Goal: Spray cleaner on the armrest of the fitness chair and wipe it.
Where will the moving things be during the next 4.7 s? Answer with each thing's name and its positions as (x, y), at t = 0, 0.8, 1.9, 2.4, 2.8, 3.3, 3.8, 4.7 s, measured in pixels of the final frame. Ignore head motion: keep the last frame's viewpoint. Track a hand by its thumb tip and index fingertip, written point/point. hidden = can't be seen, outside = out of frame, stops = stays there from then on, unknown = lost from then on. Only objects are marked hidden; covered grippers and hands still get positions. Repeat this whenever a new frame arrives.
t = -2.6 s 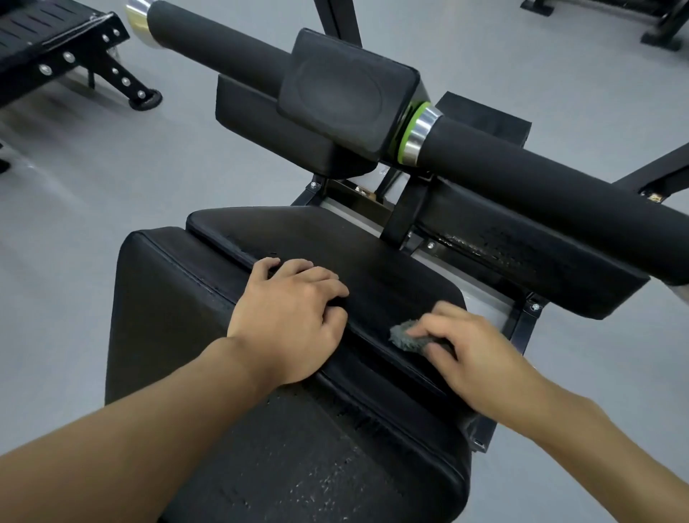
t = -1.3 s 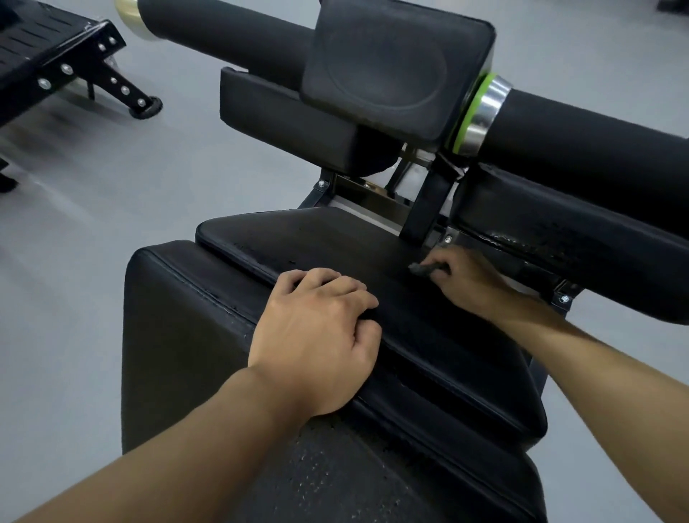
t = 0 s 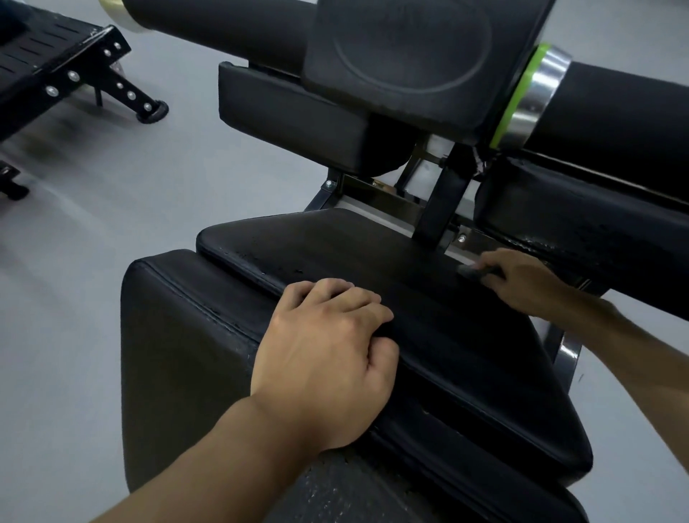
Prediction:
grey cleaning cloth: (472, 271) (481, 288) (483, 319) (446, 294) (442, 301) (467, 347) (456, 363) (473, 349)
left hand: (376, 332)/(387, 326) (375, 326)/(388, 320) (373, 325)/(386, 319) (374, 324)/(387, 319) (371, 324)/(385, 319) (375, 324)/(386, 317) (374, 324)/(385, 318) (435, 365)/(435, 337)
right hand: (482, 275)/(475, 272) (492, 292)/(480, 289) (496, 318)/(478, 317) (457, 296)/(440, 298) (456, 301)/(435, 298) (486, 350)/(462, 347) (472, 359)/(442, 355) (496, 354)/(467, 347)

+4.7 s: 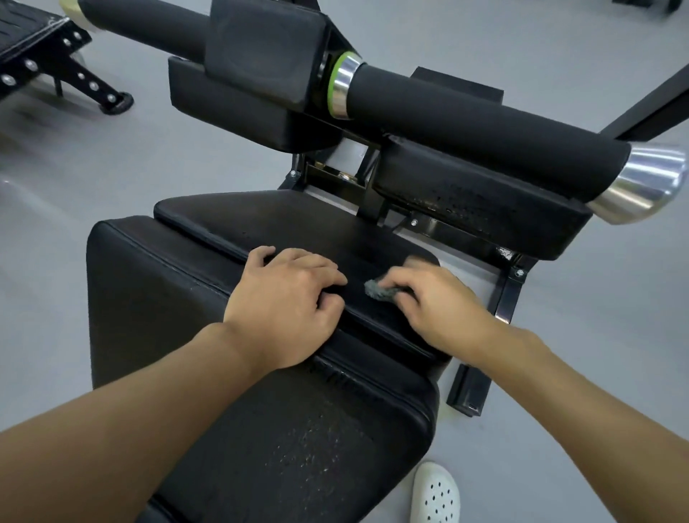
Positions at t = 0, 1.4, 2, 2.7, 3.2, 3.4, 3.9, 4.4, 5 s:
grey cleaning cloth: (381, 289) (405, 246) (428, 253) (433, 274) (425, 274) (426, 307) (417, 314) (405, 239) (371, 238)
left hand: (333, 287)/(349, 279) (325, 286)/(340, 288) (324, 286)/(340, 288) (324, 283)/(340, 285) (324, 281)/(340, 284) (324, 279)/(341, 283) (322, 280)/(339, 284) (321, 280)/(338, 285) (319, 282)/(332, 289)
right hand: (398, 291)/(377, 288) (411, 248)/(400, 248) (436, 254)/(431, 259) (443, 278)/(431, 275) (436, 276)/(420, 275) (439, 313)/(419, 307) (422, 317)/(403, 310) (412, 239)/(403, 236) (378, 238)/(367, 235)

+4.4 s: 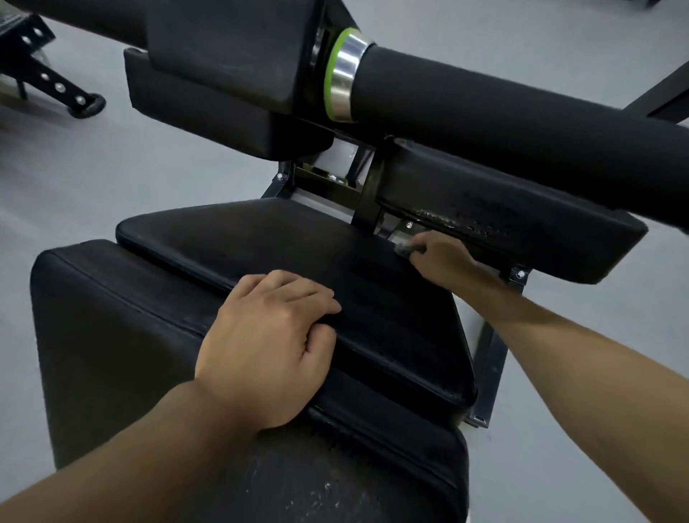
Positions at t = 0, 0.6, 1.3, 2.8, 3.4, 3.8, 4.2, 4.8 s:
grey cleaning cloth: (406, 249) (370, 251) (327, 303) (213, 246) (273, 196) (158, 224) (184, 229) (273, 285)
left hand: (319, 316)/(337, 315) (316, 319)/(331, 320) (287, 299)/(305, 283) (155, 251)/(172, 270) (150, 253)/(147, 278) (147, 252)/(156, 275) (150, 251)/(160, 275) (150, 255)/(148, 268)
right hand: (414, 250)/(403, 246) (378, 251)/(365, 247) (319, 304)/(291, 291) (222, 244)/(202, 238) (277, 198)/(267, 195) (159, 222)/(132, 219) (189, 227)/(161, 229) (300, 282)/(264, 284)

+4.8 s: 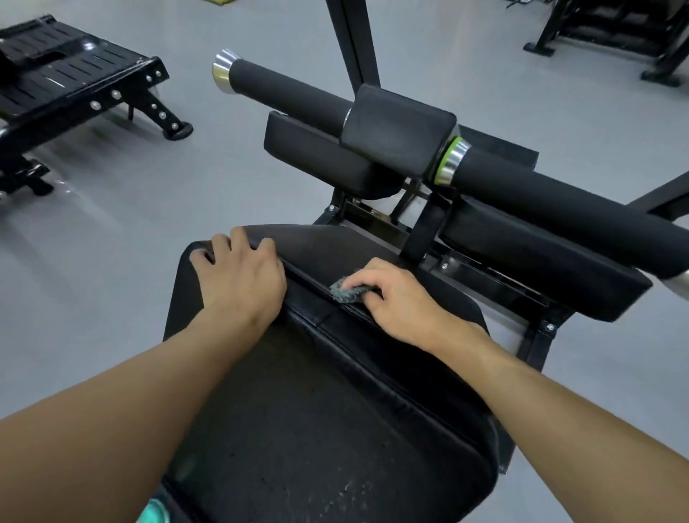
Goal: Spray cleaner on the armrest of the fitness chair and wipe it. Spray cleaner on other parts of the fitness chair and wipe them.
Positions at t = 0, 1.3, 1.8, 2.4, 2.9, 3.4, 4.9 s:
grey cleaning cloth: (349, 291) hidden (308, 298) (433, 377) (378, 494) outside outside
teal spray bottle with white nozzle: (153, 512) (153, 512) (153, 512) (153, 512) (153, 512) (153, 512) (629, 484)
left hand: (266, 255)/(258, 265) (209, 227)/(211, 251) (266, 261)/(261, 282) (404, 356)/(391, 355) (341, 506)/(348, 480) outside (682, 402)/(675, 395)
right hand: (369, 292)/(342, 289) (227, 251)/(229, 260) (316, 301)/(289, 284) (447, 383)/(412, 365) (406, 510)/(376, 476) outside outside

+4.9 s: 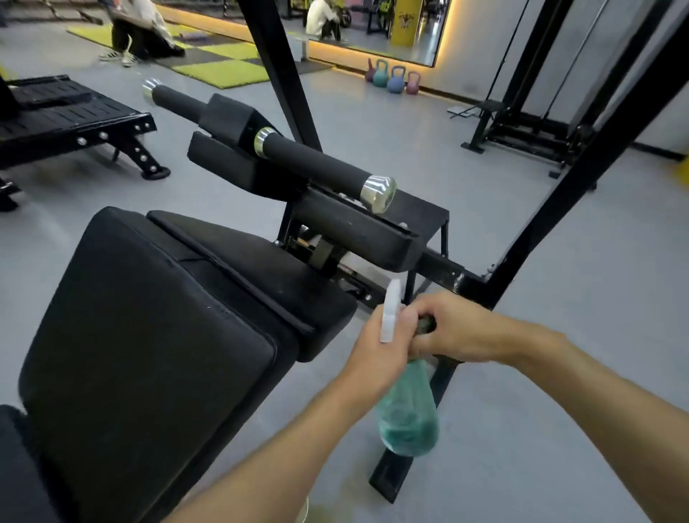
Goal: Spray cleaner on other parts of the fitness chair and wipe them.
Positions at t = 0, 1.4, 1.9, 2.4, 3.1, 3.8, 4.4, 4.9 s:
grey cleaning cloth: (424, 325) (402, 301) (414, 316) (398, 342) (380, 384) (386, 336) (332, 254) (327, 237)
teal spray bottle with white nozzle: (405, 397) (387, 377) (386, 407) (367, 402) (352, 410) (350, 418) hidden hidden
left hand: (410, 306)/(418, 311) (349, 290)/(349, 271) (378, 305)/(381, 282) (400, 343)/(393, 330) (358, 380)/(358, 383) (388, 330)/(399, 331) (341, 251)/(326, 253) (343, 240)/(336, 228)
right hand: (402, 349)/(402, 348) (391, 306)/(405, 262) (398, 317)/(410, 283) (384, 351)/(396, 337) (368, 383)/(375, 371) (381, 350)/(380, 326) (408, 242)/(398, 248) (387, 227)/(369, 225)

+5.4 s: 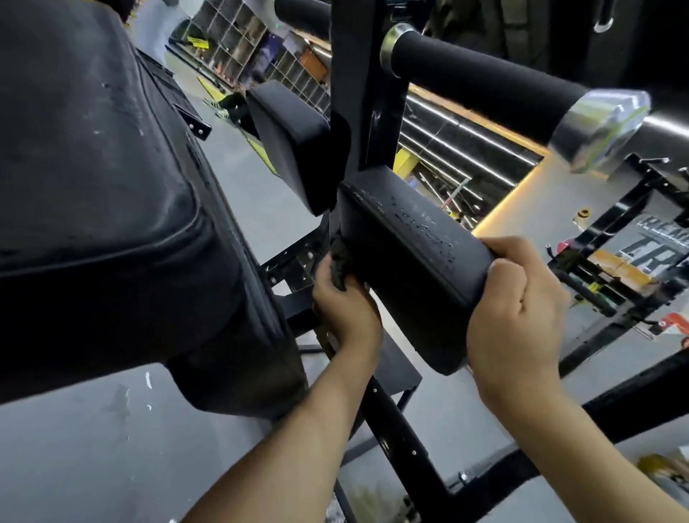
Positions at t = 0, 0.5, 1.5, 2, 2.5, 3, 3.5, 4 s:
grey cleaning cloth: (341, 264) (350, 272) (354, 240) (344, 206) (375, 278) (353, 275) (385, 313) (381, 286)
left hand: (348, 277)/(339, 250) (354, 287)/(353, 257) (356, 258)/(352, 228) (346, 228)/(335, 196) (377, 290)/(376, 261) (357, 299)/(368, 278) (388, 335)/(407, 322) (382, 295)/(391, 285)
right hand: (500, 265)/(460, 256) (504, 268)/(465, 250) (503, 267)/(465, 250) (501, 265)/(467, 250) (504, 270)/(477, 240) (507, 270)/(479, 244) (507, 269)/(478, 244) (509, 270)/(480, 251)

